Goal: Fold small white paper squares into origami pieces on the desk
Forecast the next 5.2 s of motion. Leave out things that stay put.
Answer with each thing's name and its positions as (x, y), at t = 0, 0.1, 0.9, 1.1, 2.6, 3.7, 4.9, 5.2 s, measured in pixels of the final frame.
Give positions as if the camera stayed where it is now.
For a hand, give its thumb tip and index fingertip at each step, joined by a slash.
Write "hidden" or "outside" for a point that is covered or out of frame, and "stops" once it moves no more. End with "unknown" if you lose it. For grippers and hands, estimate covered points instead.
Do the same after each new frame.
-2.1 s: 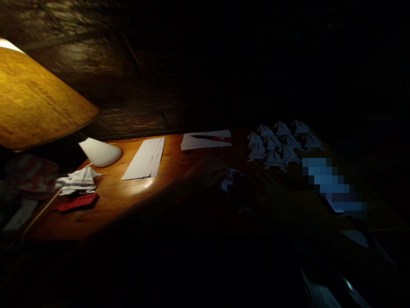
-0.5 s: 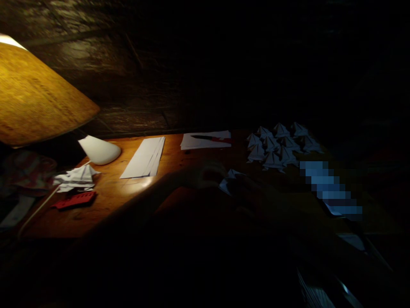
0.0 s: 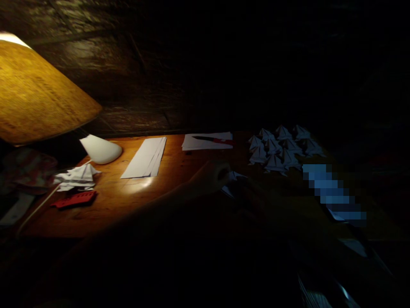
small white origami paper: (231, 183) (232, 183) (232, 184) (232, 186) (229, 185) (232, 190) (236, 192) (237, 192)
left hand: (228, 176)/(228, 178) (228, 177)/(227, 179) (230, 172)/(230, 173) (229, 173)/(232, 171) (223, 185)/(235, 181) (225, 192)/(237, 187) (228, 199)/(245, 191) (229, 198)/(247, 192)
right hand: (238, 211)/(231, 186) (239, 209)/(232, 189) (239, 210)/(235, 186) (239, 210)/(231, 182) (238, 212)/(230, 185) (251, 193)/(238, 183) (247, 182)/(249, 183) (249, 182)/(251, 184)

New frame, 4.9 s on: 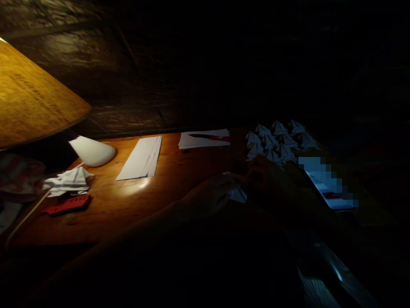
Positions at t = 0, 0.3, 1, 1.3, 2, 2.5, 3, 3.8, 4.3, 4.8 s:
left hand: (228, 196)/(245, 186) (228, 195)/(246, 188) (227, 197)/(247, 188) (226, 194)/(245, 192) (225, 201)/(248, 188) (222, 199)/(249, 190) (220, 201)/(248, 190) (220, 199)/(248, 190) (216, 203)/(242, 191) (218, 204)/(240, 186)
right hand: (246, 178)/(248, 179) (248, 178)/(249, 180) (247, 178)/(250, 179) (242, 176)/(239, 167) (246, 178)/(240, 180) (244, 178)/(237, 175) (250, 180)/(241, 184) (246, 180)/(238, 181) (239, 224)/(239, 182) (238, 224)/(240, 188)

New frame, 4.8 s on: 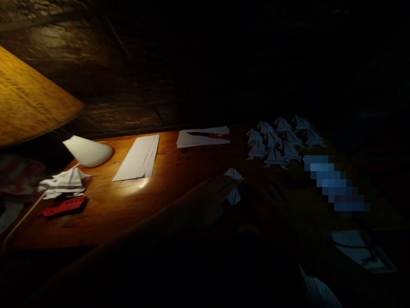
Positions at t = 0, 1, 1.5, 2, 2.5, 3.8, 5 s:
small white origami paper: (233, 186) (233, 188) (232, 188) (238, 198) (241, 199) stops
left hand: (218, 205)/(240, 186) (221, 201)/(247, 184) (222, 201)/(247, 181) (230, 215)/(249, 193) (236, 202)/(243, 197) (232, 199)/(244, 195) (231, 203)/(249, 195)
right hand: (238, 227)/(240, 188) (240, 223)/(243, 187) (252, 201)/(247, 189) (255, 188)/(249, 184) (252, 185)/(252, 185) (264, 201)/(253, 201) (244, 182)/(245, 184)

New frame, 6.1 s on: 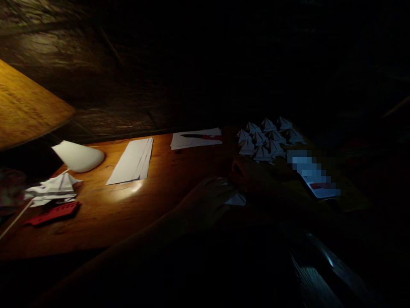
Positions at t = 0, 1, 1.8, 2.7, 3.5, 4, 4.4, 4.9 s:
small white origami paper: (234, 194) (218, 181) (219, 184) (220, 185) (218, 182) (219, 184) (220, 178) (222, 178)
left hand: (227, 205)/(240, 192) (216, 184)/(219, 181) (215, 198)/(226, 188) (215, 199)/(228, 188) (219, 203)/(228, 190) (216, 189)/(221, 190) (213, 194)/(215, 197) (213, 194)/(222, 193)
right hand: (231, 173)/(234, 172) (232, 186)/(225, 182) (232, 176)/(234, 180) (236, 178)/(236, 179) (229, 194)/(226, 182) (233, 187)/(229, 183) (230, 190)/(225, 184) (234, 201)/(229, 200)

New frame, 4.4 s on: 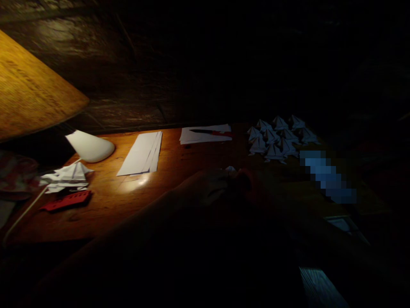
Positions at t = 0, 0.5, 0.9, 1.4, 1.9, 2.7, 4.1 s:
small white origami paper: (230, 175) (232, 175) (231, 174) (230, 176) (231, 173) (229, 176) (229, 155)
left hand: (223, 190)/(225, 193) (224, 190)/(233, 190) (227, 195)/(233, 190) (228, 199)/(236, 181) (223, 207)/(237, 178) (220, 181)/(236, 172) (225, 155)/(219, 143)
right hand: (241, 187)/(235, 180) (244, 198)/(238, 197) (247, 191)/(239, 193) (247, 195)/(240, 192) (237, 214)/(236, 182) (246, 192)/(242, 163) unknown

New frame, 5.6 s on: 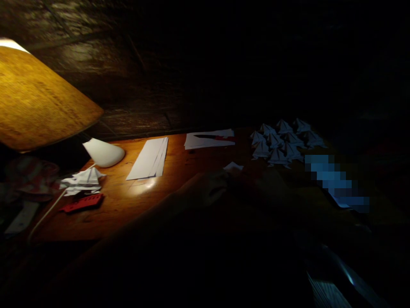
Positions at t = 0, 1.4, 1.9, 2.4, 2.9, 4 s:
small white origami paper: (233, 169) (229, 179) (232, 171) stops
left hand: (224, 191)/(230, 191) (230, 183)/(233, 181) (226, 188)/(232, 186) (228, 195)/(239, 181) (235, 204)/(240, 185) (231, 201)/(231, 186)
right hand: (241, 181)/(235, 176) (240, 177)/(239, 171) (245, 183)/(233, 176) (246, 181)/(243, 176) (245, 172)/(248, 172) (243, 179)/(238, 181)

